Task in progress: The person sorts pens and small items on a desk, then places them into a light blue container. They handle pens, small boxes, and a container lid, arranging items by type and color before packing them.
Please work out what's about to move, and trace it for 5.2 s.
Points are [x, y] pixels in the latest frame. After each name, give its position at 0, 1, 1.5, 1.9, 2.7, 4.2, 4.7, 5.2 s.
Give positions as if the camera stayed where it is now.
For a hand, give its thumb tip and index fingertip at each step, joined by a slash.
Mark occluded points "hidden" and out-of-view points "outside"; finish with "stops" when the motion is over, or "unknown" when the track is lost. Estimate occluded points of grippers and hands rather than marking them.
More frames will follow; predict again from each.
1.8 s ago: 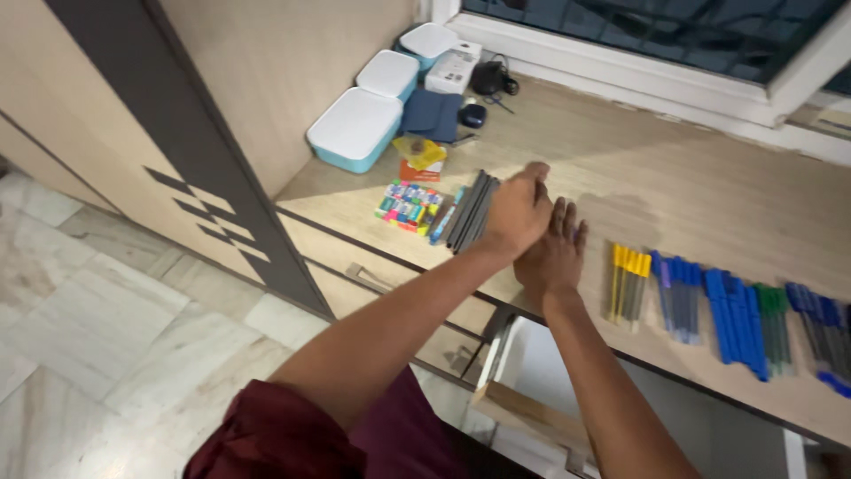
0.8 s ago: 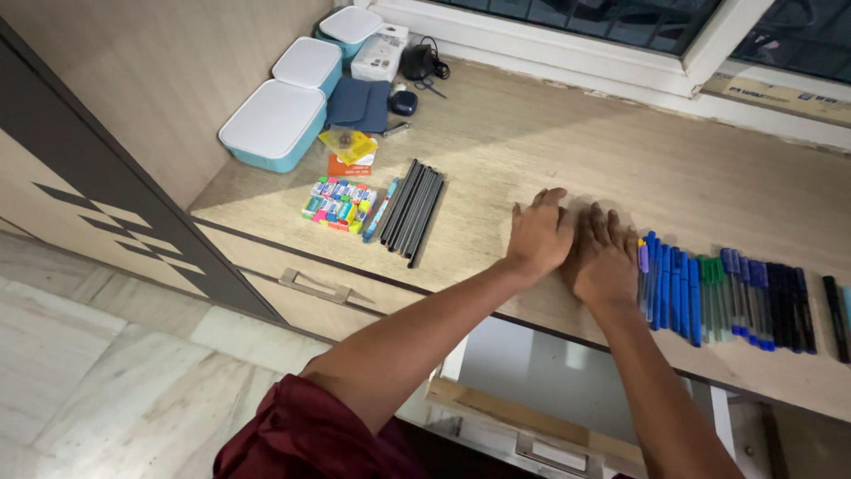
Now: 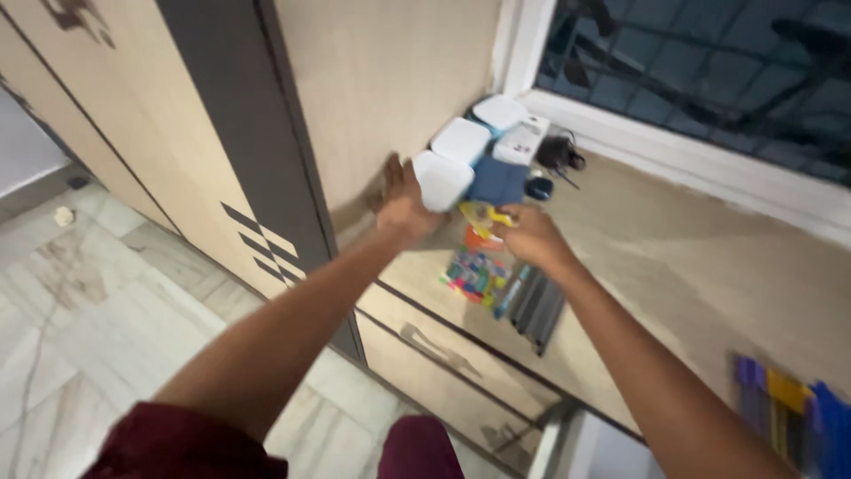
light blue container: [461, 149] [460, 152] [458, 143] [453, 137] [458, 135] [663, 303] stops
white container lid: [460, 140] [459, 145] [458, 138] [456, 133] [468, 123] [729, 287] [721, 284] [721, 284]
left hand: [452, 219]/[408, 157] [454, 171]/[436, 157] [453, 176]/[433, 152] [451, 175]/[433, 150] [446, 173]/[423, 134] [633, 239]/[638, 236] [491, 181]/[501, 181] [555, 187]/[568, 185]
right hand: [492, 228]/[499, 216] [472, 148]/[472, 159] [473, 141]/[489, 139] [462, 139]/[485, 129] [475, 125]/[488, 108] [742, 274]/[772, 285] [499, 286]/[497, 246] [556, 267]/[569, 223]

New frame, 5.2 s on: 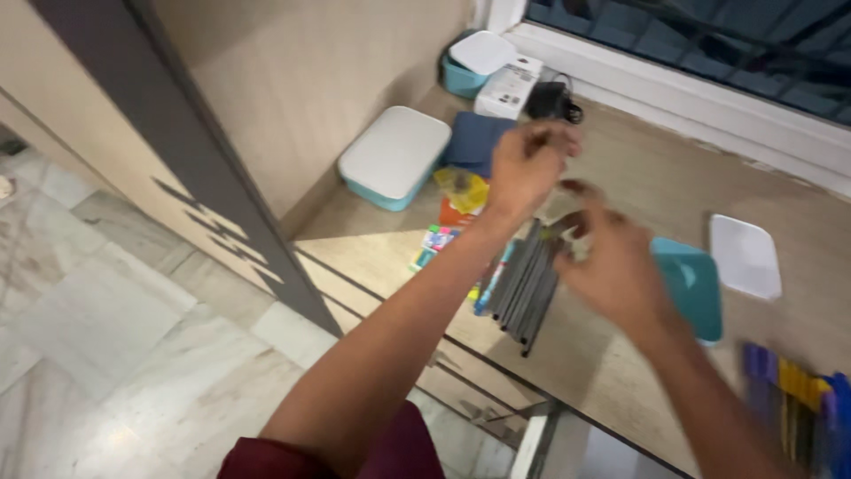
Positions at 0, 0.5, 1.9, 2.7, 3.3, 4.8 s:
teal and yellow eraser: hidden [472, 277] [472, 277] [472, 277] [472, 277] [663, 312]
left hand: [560, 143]/[575, 140] [687, 241]/[693, 251] [677, 227]/[678, 262] [669, 228]/[672, 255] [674, 225]/[682, 250] [676, 226]/[680, 256]
right hand: [557, 246]/[575, 191] [686, 311]/[687, 287] [652, 317]/[655, 307] [647, 321]/[646, 308] [521, 261]/[523, 243] [664, 324]/[658, 295]

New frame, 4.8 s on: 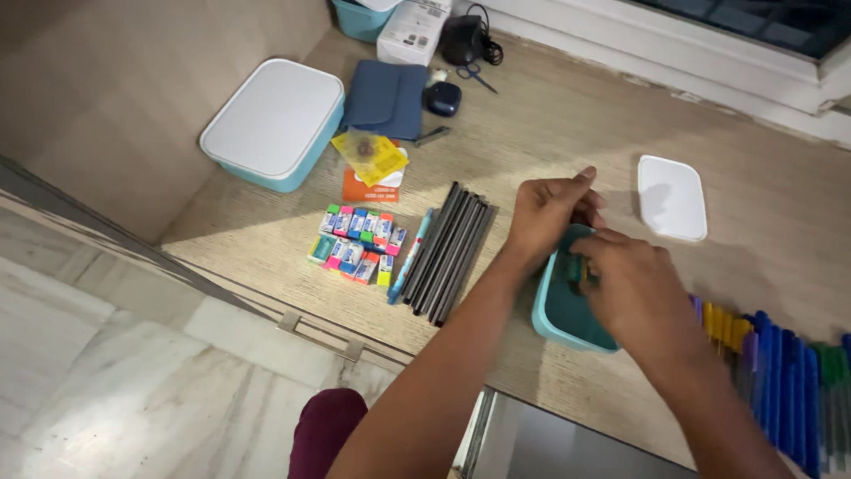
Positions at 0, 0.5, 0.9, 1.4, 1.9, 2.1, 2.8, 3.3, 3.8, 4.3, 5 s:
orange and blue eraser: [383, 230] [383, 230] [383, 230] [383, 230] [377, 227] [380, 228] [601, 274] [583, 282] [572, 280] [579, 277] [587, 272]
left hand: [591, 171]/[598, 204] [591, 175]/[599, 207] [590, 176]/[595, 207] [594, 179]/[600, 205] [596, 175]/[602, 205] [599, 175]/[606, 202] [592, 181]/[595, 210] [597, 181]/[599, 212] [598, 183]/[598, 212] [577, 186]/[586, 197] [603, 180]/[603, 206]
right hand: [581, 285]/[573, 253] [584, 276]/[578, 262] [582, 263]/[577, 250] [390, 243]/[386, 230] [364, 248]/[358, 198] [365, 248]/[361, 194] [595, 281]/[596, 258] [598, 283]/[584, 263] [596, 283]/[586, 274] [429, 251]/[427, 229] [384, 233]/[378, 192]

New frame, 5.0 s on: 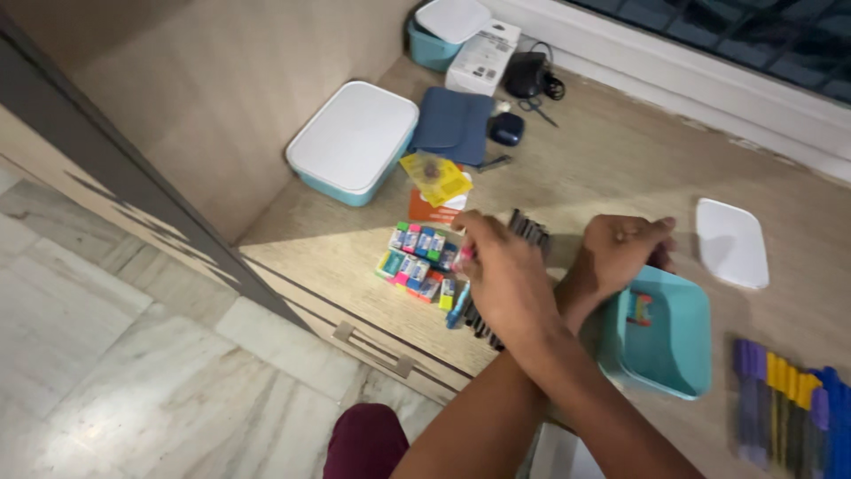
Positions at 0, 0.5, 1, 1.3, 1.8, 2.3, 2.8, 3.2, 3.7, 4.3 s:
pink eraser: [465, 253] [690, 314] [673, 317] [663, 319] stops
yellow eraser: [447, 294] [447, 294] [447, 294] [447, 294] [447, 294] [447, 294] [447, 292] [664, 248] [645, 343] [634, 339]
left hand: [670, 225]/[668, 250] [670, 231]/[668, 250] [677, 245]/[670, 254] [675, 243]/[667, 253] [679, 244]/[671, 252] [674, 244]/[670, 254] [680, 243]/[674, 254] [680, 253]/[671, 249] stops
right hand: [461, 257]/[462, 218] [694, 308]/[700, 296] [665, 309]/[669, 310] [716, 273]/[718, 260] [479, 313]/[481, 280] [423, 320]/[435, 243] [446, 304]/[445, 284] [664, 268]/[682, 245] [654, 358]/[665, 335] [665, 346]/[657, 333]

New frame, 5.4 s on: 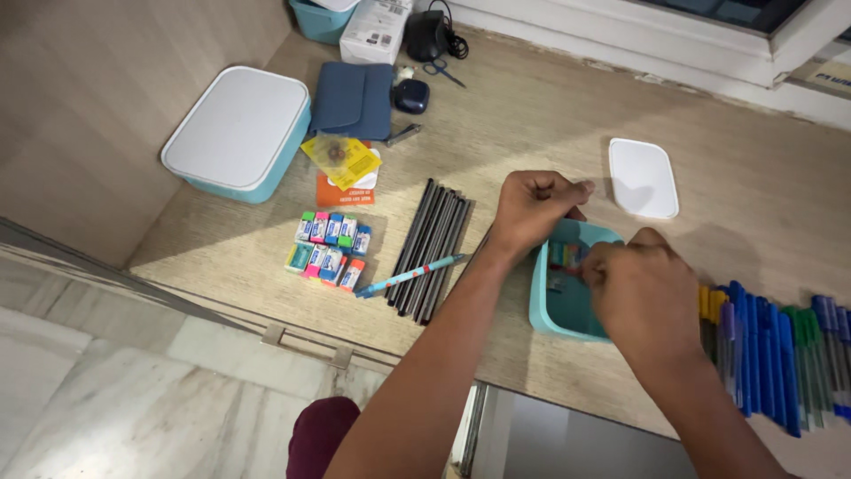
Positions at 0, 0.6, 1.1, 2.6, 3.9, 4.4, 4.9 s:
light blue patterned pen: [411, 274] [411, 274] [392, 283] [399, 250] stops
green eraser: [347, 233] [347, 233] [347, 233] [344, 214] [592, 276] [572, 269] [557, 272]
right hand: [595, 273]/[589, 264] [516, 240]/[524, 224] [423, 265]/[386, 259] [344, 223]/[334, 180] [601, 295]/[585, 261] [584, 280]/[567, 255] [588, 274]/[563, 265]

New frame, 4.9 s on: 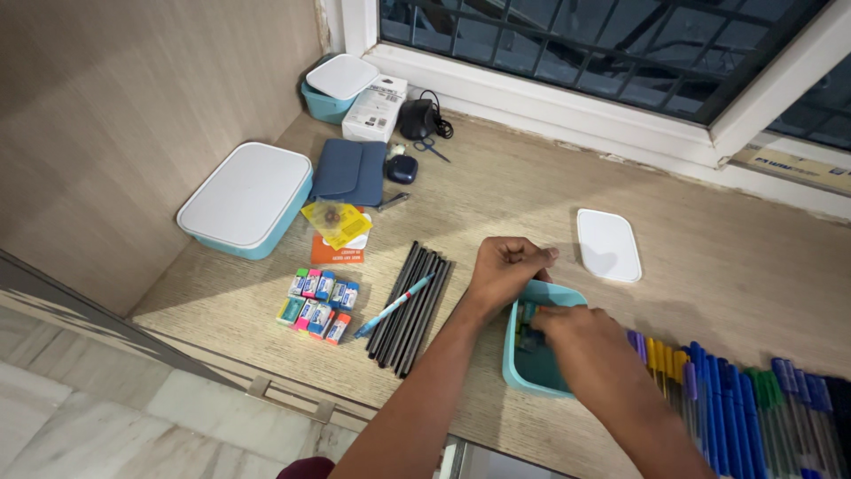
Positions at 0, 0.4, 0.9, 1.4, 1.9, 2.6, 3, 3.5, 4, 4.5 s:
blue eraser: [350, 295] [350, 295] [350, 295] [350, 295] [350, 295] [412, 264] [454, 242] [622, 292] [555, 336] [532, 343]
left hand: [553, 255]/[549, 267] [552, 254]/[546, 267] [553, 255]/[547, 267] [540, 233]/[540, 244] [313, 258]/[311, 242] [318, 277]/[321, 264] [420, 255]/[415, 231] [572, 433]/[524, 272] [563, 423]/[499, 275] [560, 420]/[499, 275]
right hand: [556, 334]/[535, 326] [541, 337]/[537, 329] [533, 337]/[534, 323] [505, 293]/[510, 273] [363, 308]/[359, 285] [348, 301]/[343, 280] [448, 261]/[454, 243] [637, 317]/[628, 300] [575, 355]/[564, 333] [543, 360]/[541, 345]

